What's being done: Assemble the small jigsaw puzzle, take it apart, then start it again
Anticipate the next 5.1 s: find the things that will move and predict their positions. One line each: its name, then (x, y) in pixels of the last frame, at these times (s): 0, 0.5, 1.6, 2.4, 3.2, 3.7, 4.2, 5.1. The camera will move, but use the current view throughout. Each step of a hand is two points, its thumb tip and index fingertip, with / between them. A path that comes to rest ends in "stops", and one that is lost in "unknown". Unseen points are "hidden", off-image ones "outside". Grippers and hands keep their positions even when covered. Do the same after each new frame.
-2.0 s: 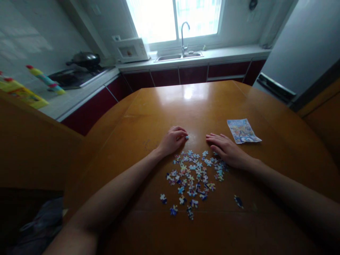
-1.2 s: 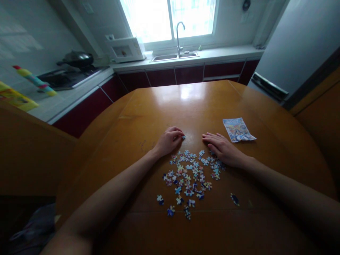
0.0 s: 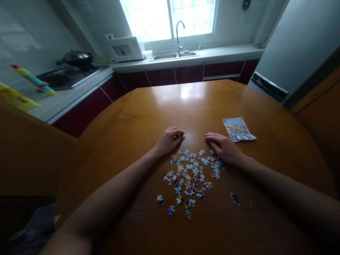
left hand: (183, 137)/(184, 136) (183, 137)/(184, 137) (181, 168)/(174, 155) (185, 156)/(175, 152) (173, 130)/(172, 129) (175, 133)/(176, 132) (176, 134)/(177, 134) (177, 136)/(179, 136)
right hand: (209, 142)/(203, 139) (209, 142)/(202, 140) (224, 153)/(226, 157) (220, 159)/(223, 161) (221, 143)/(216, 146) (222, 152)/(223, 152) (225, 149)/(222, 150) (225, 148)/(216, 145)

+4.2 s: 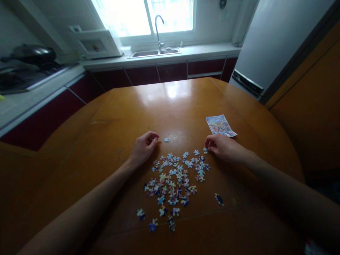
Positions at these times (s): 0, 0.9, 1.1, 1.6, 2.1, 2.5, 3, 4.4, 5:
blue-green puzzle piece: (205, 150) (205, 150) (205, 149) (208, 151) (212, 158) stops
left hand: (158, 139)/(159, 138) (160, 141)/(161, 141) (159, 141)/(161, 140) (159, 140)/(161, 140) (159, 141)/(161, 140) (159, 141)/(161, 140) (158, 141)/(161, 140) (162, 142)/(164, 142) (161, 154)/(165, 154)
right hand: (210, 149)/(206, 150) (209, 148)/(200, 146) (210, 152)/(202, 152) (210, 151)/(209, 153) (212, 147)/(210, 151) (206, 144)/(206, 148) stops

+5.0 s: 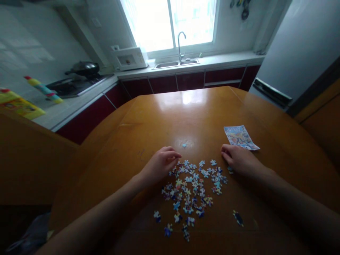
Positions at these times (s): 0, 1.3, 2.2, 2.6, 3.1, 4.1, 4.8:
left hand: (179, 159)/(182, 160) (175, 173)/(178, 173) (178, 171)/(186, 167) (181, 177)/(189, 173) (186, 183)/(195, 171) (198, 173)/(199, 175) (197, 169)/(197, 170)
right hand: (222, 153)/(223, 157) (223, 154)/(223, 157) (223, 154)/(223, 156) (223, 153)/(221, 155) (206, 177)/(206, 175) (206, 174)/(205, 175) (203, 171)/(200, 169)

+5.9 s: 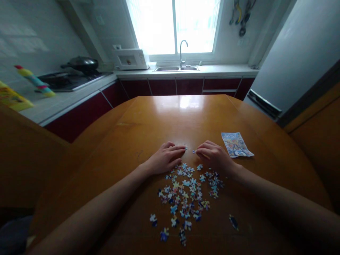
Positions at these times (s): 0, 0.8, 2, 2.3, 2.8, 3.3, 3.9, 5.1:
pale blue puzzle piece: (195, 151) (187, 149) stops
left hand: (182, 160)/(188, 152) (181, 156)/(188, 152) (178, 154)/(188, 152) (179, 153)/(187, 152) (178, 154)/(188, 152) stops
right hand: (198, 154)/(197, 158) (189, 151)/(187, 155) (189, 151)/(187, 151) stops

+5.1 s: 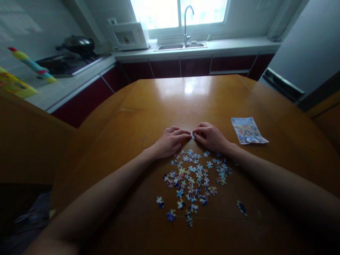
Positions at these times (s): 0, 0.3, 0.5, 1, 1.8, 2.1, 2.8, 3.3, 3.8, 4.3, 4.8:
dark multicolored puzzle piece: hidden hidden hidden hidden (207, 190) (207, 190) (210, 189) (211, 190) (217, 207) (218, 210) (218, 210)
right hand: (195, 135)/(192, 136) (195, 136)/(192, 136) (195, 135)/(192, 136) (195, 136)/(192, 136) (194, 137)/(192, 136) (193, 137)/(193, 136) (214, 191)/(212, 191) (211, 193)/(209, 193) (224, 208)/(225, 216) (221, 181)/(219, 184) (246, 134)/(239, 140)

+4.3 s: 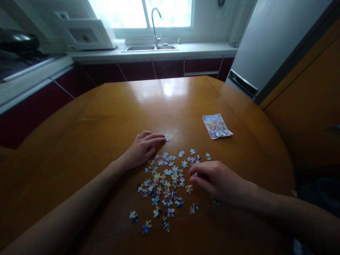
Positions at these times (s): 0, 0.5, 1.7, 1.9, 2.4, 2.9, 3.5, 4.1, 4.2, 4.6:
right hand: (192, 180)/(192, 183) (209, 132)/(206, 138) (205, 137)/(203, 146) (205, 138)/(203, 146) (205, 137)/(204, 146) (204, 138)/(203, 146) (204, 139)/(203, 147) (202, 143)/(201, 151) (201, 144)/(200, 151) (193, 151)/(190, 152)

